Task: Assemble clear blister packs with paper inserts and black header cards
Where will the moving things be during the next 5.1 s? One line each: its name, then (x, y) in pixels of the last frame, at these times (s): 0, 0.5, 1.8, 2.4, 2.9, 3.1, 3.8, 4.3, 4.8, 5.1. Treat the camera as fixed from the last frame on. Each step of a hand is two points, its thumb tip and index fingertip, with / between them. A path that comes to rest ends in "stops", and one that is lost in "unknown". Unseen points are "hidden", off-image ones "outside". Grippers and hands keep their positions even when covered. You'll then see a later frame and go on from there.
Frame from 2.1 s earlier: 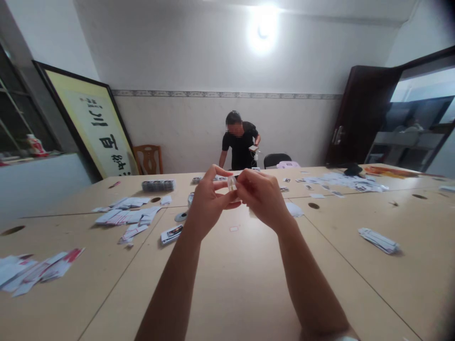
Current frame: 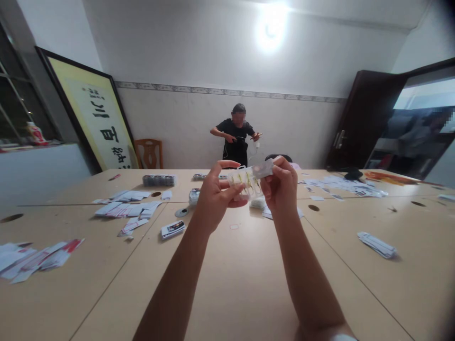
clear plastic case of hooks: (244, 183) (247, 185) (234, 162) (236, 167) (241, 169) (243, 170) (238, 172) (244, 182) (249, 186) (253, 193)
black printed header label: (262, 170) (270, 169) (246, 169) (244, 176) (246, 180) (249, 182) (247, 180) (259, 179) (260, 182) (260, 186)
left hand: (251, 183)/(239, 167) (250, 186)/(237, 172) (249, 175)/(246, 171) (245, 174)/(243, 176) (251, 186)/(248, 179) (248, 191)/(248, 179) (248, 188)/(245, 182) (248, 190)/(241, 167) (262, 201)/(245, 176) (254, 182)/(244, 178)
right hand: (270, 163)/(275, 174) (280, 159)/(284, 173) (248, 177)/(247, 179) (239, 181)/(247, 165) (254, 176)/(253, 167) (258, 176)/(258, 164) (246, 178)/(245, 177) (256, 176)/(257, 178) (255, 178)/(256, 180) (256, 180)/(258, 185)

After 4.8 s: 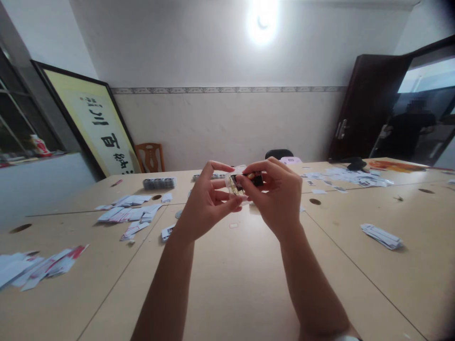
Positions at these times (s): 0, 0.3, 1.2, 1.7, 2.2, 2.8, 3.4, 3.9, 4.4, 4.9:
clear plastic case of hooks: (237, 186) (239, 193) stops
left hand: (250, 200)/(233, 175) (239, 182)/(231, 178) (236, 184)/(231, 180) (235, 185)/(232, 181) (235, 184)/(233, 181) (237, 183)/(233, 181) (241, 183)/(237, 182) (250, 192)/(237, 183) (247, 195)/(237, 185) (246, 185)/(237, 178)
right hand: (243, 177)/(243, 178) (242, 179)/(243, 184) (242, 182)/(242, 187) (242, 182)/(242, 187) (241, 182)/(242, 186) (241, 180)/(244, 187) (241, 180)/(246, 186) stops

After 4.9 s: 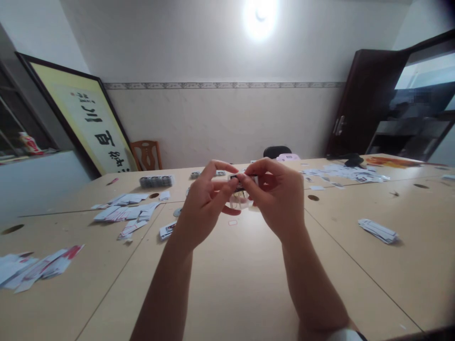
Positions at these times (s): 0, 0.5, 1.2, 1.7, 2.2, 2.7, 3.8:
clear plastic case of hooks: (240, 193) (234, 188) (232, 187) (236, 190) (237, 191) (236, 189) (231, 184)
black printed header label: (243, 182) (237, 178) (232, 177) (235, 180) (236, 180) (235, 179) (230, 175)
left hand: (245, 182)/(236, 175) (234, 173)/(226, 176) (224, 171)/(218, 175) (225, 175)/(219, 180) (228, 175)/(221, 180) (226, 173)/(219, 178) (232, 189)/(218, 172)
right hand: (242, 177)/(247, 182) (234, 177)/(245, 177) (241, 169)/(250, 177) (246, 170)/(254, 178) (246, 170)/(255, 178) (244, 169)/(260, 174) (244, 176)/(244, 166)

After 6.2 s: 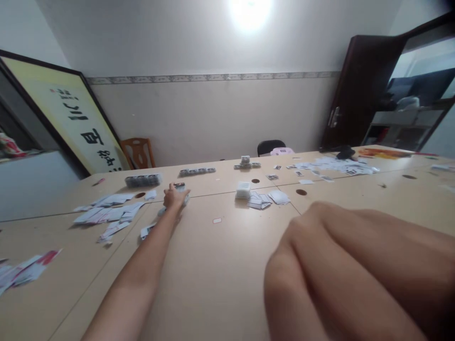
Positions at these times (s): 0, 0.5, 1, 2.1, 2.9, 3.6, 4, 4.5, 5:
clear plastic case of hooks: (243, 187) (243, 187) (243, 187) (243, 189) (205, 215) (197, 240) stops
black printed header label: (147, 231) (147, 231) (147, 231) hidden (173, 197) (162, 195) (161, 205) (169, 217) (185, 201)
white backing paper: hidden hidden (148, 234) hidden (180, 198) (178, 194) (178, 200) (184, 211) (183, 205)
left hand: (187, 188)/(178, 186) (185, 183)/(171, 179) (150, 142)/(139, 141) unknown

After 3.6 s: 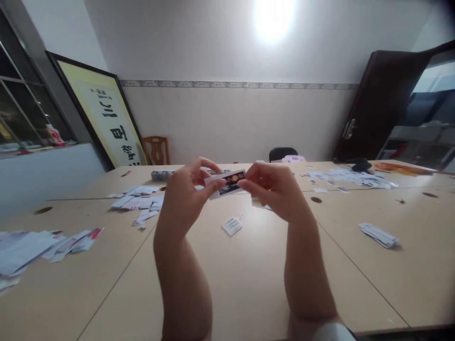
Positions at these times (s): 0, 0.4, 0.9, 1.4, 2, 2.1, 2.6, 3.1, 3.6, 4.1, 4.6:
black printed header label: (232, 181) (229, 188) (236, 197) (247, 187) (256, 207) (259, 208) (266, 205) (267, 198) (268, 197) (266, 195) (265, 193)
white backing paper: (224, 185) (223, 190) (229, 198) (230, 194) (227, 207) (227, 207) (231, 207) (230, 200) (231, 198) (228, 196) (227, 194)
left hand: (226, 178)/(218, 174) (236, 187)/(229, 177) (244, 198)/(241, 187) (241, 193)/(237, 180) (233, 201)/(233, 189) (233, 202)/(231, 191) (232, 199)/(230, 191) (231, 197)/(228, 186) (231, 196)/(229, 184) (228, 192)/(226, 183) (227, 188)/(225, 183)
right hand: (239, 182)/(250, 188) (218, 206)/(233, 201) (227, 207)/(235, 210) (241, 202)/(245, 207) (261, 210)/(269, 216) (265, 211)/(275, 217) (274, 209)/(281, 215) (274, 204)/(283, 209) (274, 203)/(283, 208) (273, 202)/(281, 208) (272, 200)/(281, 205)

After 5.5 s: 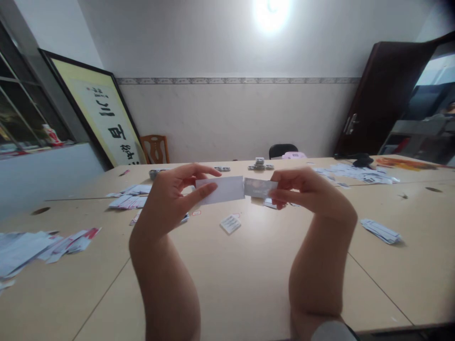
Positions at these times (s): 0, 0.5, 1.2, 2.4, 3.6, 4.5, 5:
black printed header label: (260, 189) (261, 184) (263, 194) (259, 178) (265, 174) (250, 163) (247, 170)
white backing paper: (221, 189) (220, 188) (242, 194) (232, 192) (223, 186) (234, 212) (234, 214)
left hand: (218, 185)/(218, 177) (216, 184)/(220, 178) (249, 186)/(252, 176) (237, 172)/(236, 181) (222, 167)/(222, 174) (247, 199)/(256, 175) (243, 199)/(252, 179)
right hand: (267, 195)/(275, 201) (268, 191)/(275, 196) (266, 201)/(274, 206) (264, 186)/(273, 192) (263, 177)/(267, 185) (247, 175)/(247, 170) (244, 179)/(242, 174)

